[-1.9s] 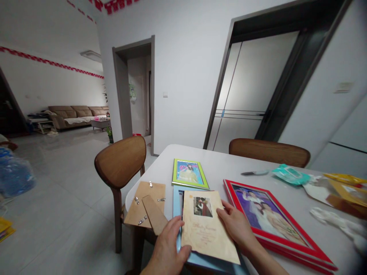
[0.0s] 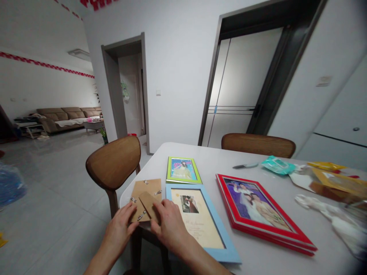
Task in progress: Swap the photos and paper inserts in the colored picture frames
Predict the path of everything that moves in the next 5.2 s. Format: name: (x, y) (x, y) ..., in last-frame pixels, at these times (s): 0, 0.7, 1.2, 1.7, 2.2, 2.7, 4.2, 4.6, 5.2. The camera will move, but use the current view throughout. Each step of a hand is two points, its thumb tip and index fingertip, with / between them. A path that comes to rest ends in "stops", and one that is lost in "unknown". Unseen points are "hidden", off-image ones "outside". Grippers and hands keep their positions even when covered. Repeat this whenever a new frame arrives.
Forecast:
light blue picture frame: (196, 219) (196, 219) (196, 219) (196, 219) (196, 219) (196, 219) (188, 217) (214, 200) (269, 197)
larger brown backing board with stand: (146, 201) (190, 213) (187, 213) (187, 213) (187, 213) (187, 213) (189, 214) (193, 185) hidden
pink photo with beige paper insert: (196, 218) hidden hidden hidden hidden hidden hidden hidden (262, 195)
left hand: (134, 219)/(137, 206) (185, 243)/(188, 235) (185, 259)/(182, 242) (183, 258)/(180, 241) (183, 258)/(180, 240) (184, 261)/(180, 242) (182, 254)/(181, 233) (225, 235)/(208, 216) (242, 209)/(236, 201)
right hand: (155, 219)/(154, 207) (212, 243)/(206, 226) (197, 244)/(187, 236) (201, 225)/(192, 215) (205, 210)/(201, 213) (199, 211)/(193, 208) (203, 182)/(200, 184) (213, 207)/(205, 196) (280, 192)/(276, 182)

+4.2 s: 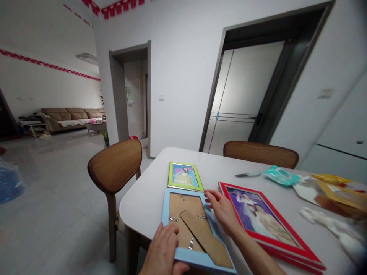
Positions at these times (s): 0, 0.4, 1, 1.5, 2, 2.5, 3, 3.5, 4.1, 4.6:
light blue picture frame: (192, 226) (210, 209) (268, 208) (259, 212) stops
lime green picture frame: (185, 176) (185, 176) (185, 176) (185, 176) (186, 194) (188, 200) (175, 204) (177, 209) stops
larger brown backing board with stand: (191, 223) (197, 193) hidden hidden hidden hidden hidden hidden hidden hidden
pink photo with beige paper insert: hidden hidden (264, 206) (257, 210) (260, 213) stops
blue photo with beige paper insert: (185, 175) (185, 175) (185, 175) (185, 175) (185, 193) (184, 197) hidden hidden hidden hidden
left hand: (183, 265)/(183, 243) (230, 248)/(211, 226) (247, 221)/(240, 212) (225, 207)/(219, 197) (198, 234)/(190, 211) (194, 233)/(196, 216) (159, 223)/(153, 205) (162, 234)/(160, 216) (169, 241)/(166, 226) (167, 244)/(164, 232)
right hand: (206, 190)/(202, 192) (217, 217)/(207, 205) (285, 204)/(280, 194) (281, 206)/(278, 200) (212, 218)/(208, 203) (215, 214)/(213, 200) (187, 224)/(183, 215) (191, 233)/(186, 221) (177, 224)/(173, 226) (164, 204)/(162, 204)

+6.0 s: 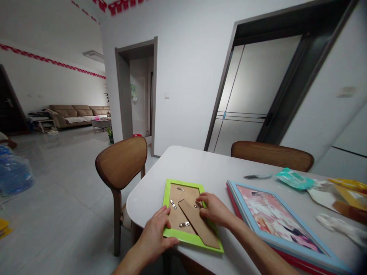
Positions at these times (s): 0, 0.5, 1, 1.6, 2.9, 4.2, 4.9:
lime green picture frame: (189, 212) (189, 212) (189, 212) (189, 212) (203, 212) stops
smaller brown backing board with stand: (188, 210) (188, 210) (195, 201) (150, 201) (149, 212) stops
blue photo with beige paper insert: hidden hidden hidden (193, 205) (170, 196) (169, 195) (209, 209)
left hand: (175, 244)/(172, 230) (177, 243)/(173, 231) (188, 229)/(182, 204) (135, 201)/(135, 195) (156, 202)/(153, 184) (165, 209)/(175, 198) (192, 208)/(183, 197)
right hand: (204, 207)/(197, 202) (201, 206)/(197, 203) (204, 211)/(200, 202) (212, 213)/(212, 202) (224, 215)/(223, 200) (214, 225)/(208, 210) (217, 199)/(211, 190)

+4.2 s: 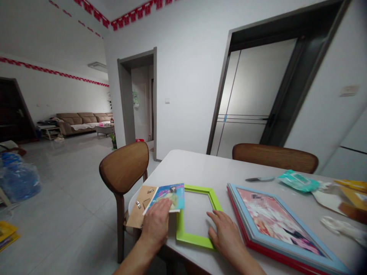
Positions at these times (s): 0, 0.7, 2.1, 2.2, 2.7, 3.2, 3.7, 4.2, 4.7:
smaller brown backing board with stand: (141, 208) (141, 208) (141, 208) (141, 208) (141, 208) (151, 206) (181, 190) (202, 211) (193, 210)
blue photo with beige paper insert: (167, 198) (203, 210) (203, 209) (203, 210) (202, 216) (202, 216) (202, 216) hidden hidden
left hand: (164, 211)/(173, 201) (190, 210)/(182, 200) (195, 242)/(197, 235) (195, 242)/(196, 235) (174, 242)/(179, 221) (139, 224)/(143, 211) (173, 221)/(170, 190) (204, 250)/(194, 215) (192, 246)/(193, 233)
right hand: (213, 228)/(207, 213) (214, 201)/(208, 193) (207, 201)/(210, 203) (206, 201)/(212, 204) (202, 204)/(203, 202) (159, 227)/(155, 212) (204, 212)/(198, 197) (220, 222)/(212, 214) (215, 232)/(209, 222)

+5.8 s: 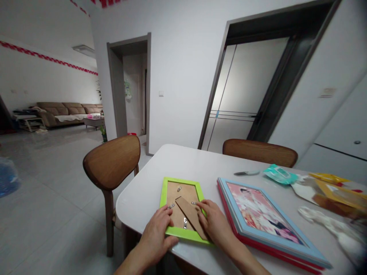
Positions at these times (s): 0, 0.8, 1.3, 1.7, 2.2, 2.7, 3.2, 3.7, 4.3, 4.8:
light blue picture frame: (261, 214) (261, 214) (261, 214) (261, 214) (261, 214) (261, 214) (261, 214) (261, 214) (276, 229) (194, 178)
lime green picture frame: (184, 208) (184, 208) (184, 208) (184, 208) (184, 208) (183, 204) (227, 193) (275, 205) (280, 212) (193, 170)
stack of red picture frames: (264, 247) (264, 247) (264, 247) (264, 247) (264, 247) (264, 247) (264, 247) (264, 247) (269, 250) (193, 194)
smaller brown backing board with stand: (183, 206) (183, 206) (183, 206) (183, 206) (183, 206) (182, 202) (204, 182) hidden hidden hidden
blue photo with beige paper insert: hidden hidden hidden hidden hidden hidden (240, 190) (278, 203) (280, 210) (193, 169)
left hand: (173, 241)/(174, 231) (171, 238)/(173, 230) (171, 239)/(173, 231) (171, 241)/(173, 231) (170, 241)/(173, 231) (171, 232)/(171, 226) (222, 221)/(199, 194) (252, 222)/(232, 197) (249, 239)/(236, 207) (175, 192)/(171, 175)
right hand: (199, 211)/(194, 207) (184, 205)/(180, 206) (169, 204)/(168, 209) (177, 189)/(176, 191) (177, 184)/(183, 184) (204, 185)/(201, 184) (238, 194)/(230, 183) (284, 203)/(277, 194) (302, 226)/(286, 217) (206, 180)/(201, 175)

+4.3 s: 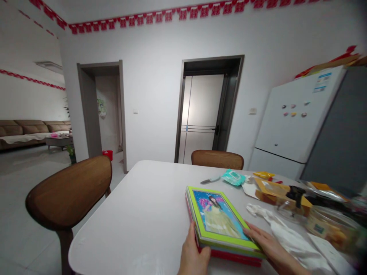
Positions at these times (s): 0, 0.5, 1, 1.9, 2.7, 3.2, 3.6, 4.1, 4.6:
light blue picture frame: (221, 233) (155, 197) (142, 194) stops
lime green picture frame: (218, 217) (154, 189) (144, 190) (144, 190) (151, 204) (173, 251) (160, 258) (163, 263) (160, 260)
stack of red picture frames: (227, 255) (160, 213) (148, 212) stops
smaller brown backing board with stand: hidden hidden hidden hidden hidden (170, 250) (158, 256) stops
blue photo with beige paper insert: (218, 215) (154, 187) (147, 188) (147, 188) (152, 203) hidden hidden hidden hidden
left hand: (205, 249)/(195, 219) (143, 215)/(139, 196) (136, 202)/(131, 190) (133, 173)/(145, 198) (145, 213)/(147, 210) unknown
right hand: (241, 224)/(233, 218) (171, 196)/(167, 191) (174, 194)/(177, 183) (165, 176)/(162, 201) (151, 228)/(149, 221) (194, 224)/(190, 209) (179, 242)/(174, 221) (181, 245)/(176, 233) (178, 237)/(175, 233)

